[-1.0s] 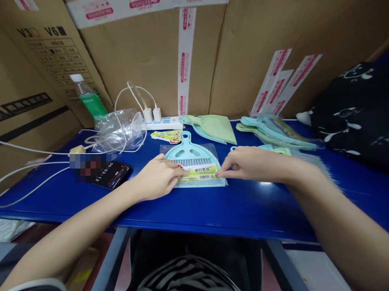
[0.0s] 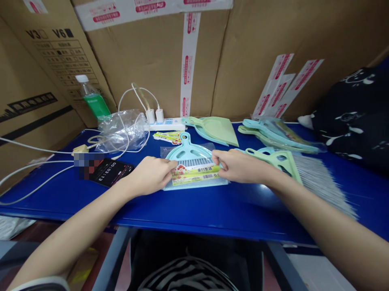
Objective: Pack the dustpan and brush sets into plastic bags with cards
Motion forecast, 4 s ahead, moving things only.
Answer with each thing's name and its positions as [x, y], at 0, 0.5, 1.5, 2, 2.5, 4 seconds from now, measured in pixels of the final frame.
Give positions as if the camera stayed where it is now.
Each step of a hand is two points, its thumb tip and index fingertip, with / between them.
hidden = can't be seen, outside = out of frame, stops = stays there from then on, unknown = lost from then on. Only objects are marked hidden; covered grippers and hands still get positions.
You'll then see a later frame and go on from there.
bagged blue dustpan and brush set: [192, 165] [192, 165] [198, 163] [189, 155] [204, 149] [196, 149]
left hand: [169, 171]/[167, 175] [162, 163]/[161, 163] [176, 181]/[179, 188] [178, 186]/[183, 192] [171, 167]/[176, 165] [174, 166]/[166, 162]
right hand: [224, 171]/[219, 167] [219, 163]/[222, 163] [216, 146]/[216, 142] [203, 150]/[201, 138] [213, 144]/[209, 133] [203, 178]/[192, 153]

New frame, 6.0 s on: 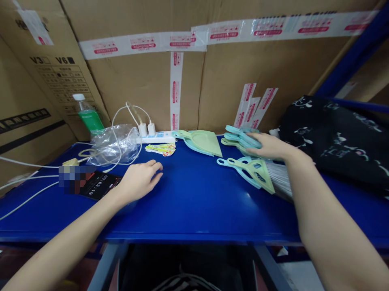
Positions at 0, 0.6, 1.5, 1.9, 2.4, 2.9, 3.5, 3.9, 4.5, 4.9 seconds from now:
bagged blue dustpan and brush set: [249, 138] [241, 136] [248, 140] stops
green dustpan: [203, 141] [203, 141] [203, 141] [208, 141] [204, 138] [188, 166] [192, 184] [196, 188] [201, 197] [202, 194]
green brush with grey bristles: [266, 175] [266, 175] [266, 175] [266, 175] [264, 173] [247, 174] [203, 174] [201, 177] [198, 182] [198, 185]
left hand: [159, 172]/[159, 173] [161, 175]/[161, 177] [191, 163]/[194, 159] [199, 148]/[200, 151] [197, 148]/[198, 151] [175, 183]/[177, 187] [186, 204]/[191, 204] [162, 170]/[159, 172] [169, 169]/[170, 178] [166, 171]/[170, 178]

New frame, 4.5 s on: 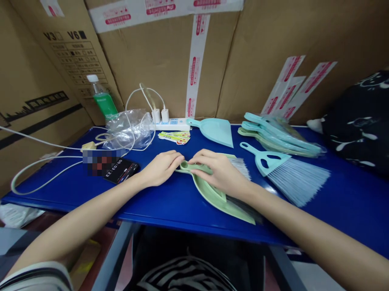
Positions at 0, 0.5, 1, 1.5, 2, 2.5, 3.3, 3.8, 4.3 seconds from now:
green dustpan: [218, 189] [219, 186] [221, 187] [222, 188] [221, 187] [213, 183] [210, 181] stops
green brush with grey bristles: [219, 174] [218, 177] [217, 180] [218, 183] [217, 182] [206, 178] [204, 176] stops
blue brush: [279, 166] [280, 170] [283, 168] [287, 165] stops
left hand: [183, 157]/[183, 166] [181, 159]/[184, 166] [192, 168]/[191, 171] [193, 171]/[193, 173] [192, 174]/[192, 172] [183, 169]/[183, 174] [181, 168]/[180, 173] stops
right hand: [192, 169]/[186, 166] [249, 159]/[241, 156] [241, 155]/[231, 144] [199, 195]/[193, 162] [199, 196]/[191, 164] [216, 208]/[199, 160] [209, 198]/[215, 198] [212, 189]/[214, 196] [213, 189]/[223, 199]

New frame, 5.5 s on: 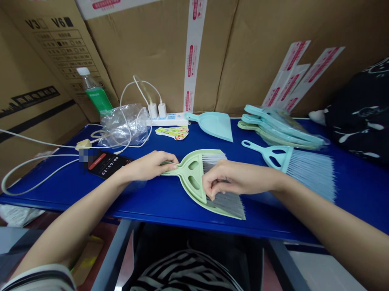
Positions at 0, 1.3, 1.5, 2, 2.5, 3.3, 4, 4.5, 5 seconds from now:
green dustpan: [209, 184] [200, 173] stops
green brush with grey bristles: [203, 177] [195, 170] stops
left hand: [179, 167]/[176, 174] [172, 163]/[166, 170] [171, 163]/[166, 170] [168, 156]/[170, 159] [207, 186]/[205, 189] [200, 172]/[201, 176] [209, 173]/[206, 178] [172, 141]/[174, 142] [180, 148]/[184, 144]
right hand: [206, 192]/[215, 202] [229, 179]/[237, 183] [207, 178]/[212, 183] [208, 187]/[214, 192] [215, 180]/[221, 185] [218, 186]/[222, 193] [196, 182]/[207, 185] [205, 191]/[207, 197] [217, 187]/[222, 192]

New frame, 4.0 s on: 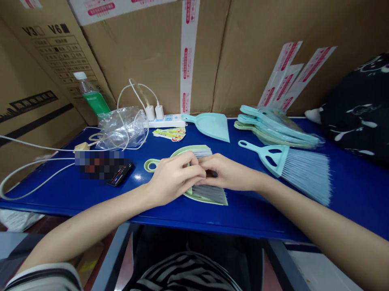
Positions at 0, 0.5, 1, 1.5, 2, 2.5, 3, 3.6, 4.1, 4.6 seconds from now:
yellow printed card: hidden [174, 134] [171, 136] [171, 137] [193, 149] [199, 164] [193, 154] [206, 170] [210, 173] [212, 173]
left hand: [204, 174]/[202, 179] [169, 143]/[171, 144] [177, 150]/[181, 145] [176, 150]/[180, 146] [191, 165]/[199, 163] [201, 191]/[210, 189] [187, 165]/[196, 166] [193, 190]/[208, 196] [193, 194]/[209, 195] [184, 172]/[185, 177]
right hand: [192, 183]/[203, 186] [200, 192]/[203, 198] [213, 187]/[217, 193] [229, 182]/[233, 186] [225, 184]/[234, 190] [223, 176]/[229, 178] [203, 191]/[211, 170] [215, 184]/[220, 174] [208, 184]/[198, 157] [211, 191]/[197, 156]

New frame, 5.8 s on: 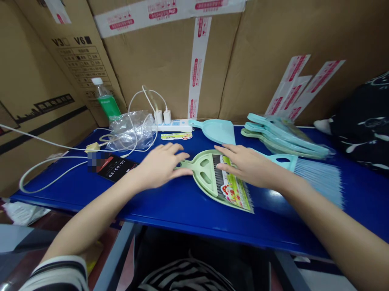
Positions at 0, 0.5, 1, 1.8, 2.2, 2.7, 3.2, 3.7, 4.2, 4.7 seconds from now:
green dustpan: [218, 179] [218, 179] [218, 179] [218, 179] [218, 179] [219, 177] [222, 172] stops
green brush with grey bristles: [214, 175] [214, 175] [214, 175] [214, 175] [214, 175] [214, 173] [218, 168] stops
yellow printed card: [233, 184] [234, 186] [234, 185] [233, 185] [234, 186] [233, 173] [236, 168] [236, 168] [236, 175] [236, 173]
clear plastic bag: [132, 132] [131, 130] [128, 130] [129, 131] [129, 132] [130, 111] [137, 144] [154, 158] [153, 162] [156, 161]
left hand: [191, 170]/[187, 157] [138, 148]/[144, 148] [135, 140]/[136, 140] [142, 148]/[145, 146] [140, 149]/[143, 149] [145, 126]/[143, 110] [161, 154]/[173, 154] [163, 187]/[172, 191] [163, 184]/[177, 170] [179, 174]/[183, 144]
right hand: [213, 165]/[209, 148] [215, 161]/[213, 149] [215, 162]/[213, 150] [213, 163]/[210, 151] [200, 187]/[190, 161] [195, 195]/[186, 168] [199, 189]/[191, 159] [200, 187]/[193, 157] [214, 165]/[212, 146] [232, 149]/[222, 145]

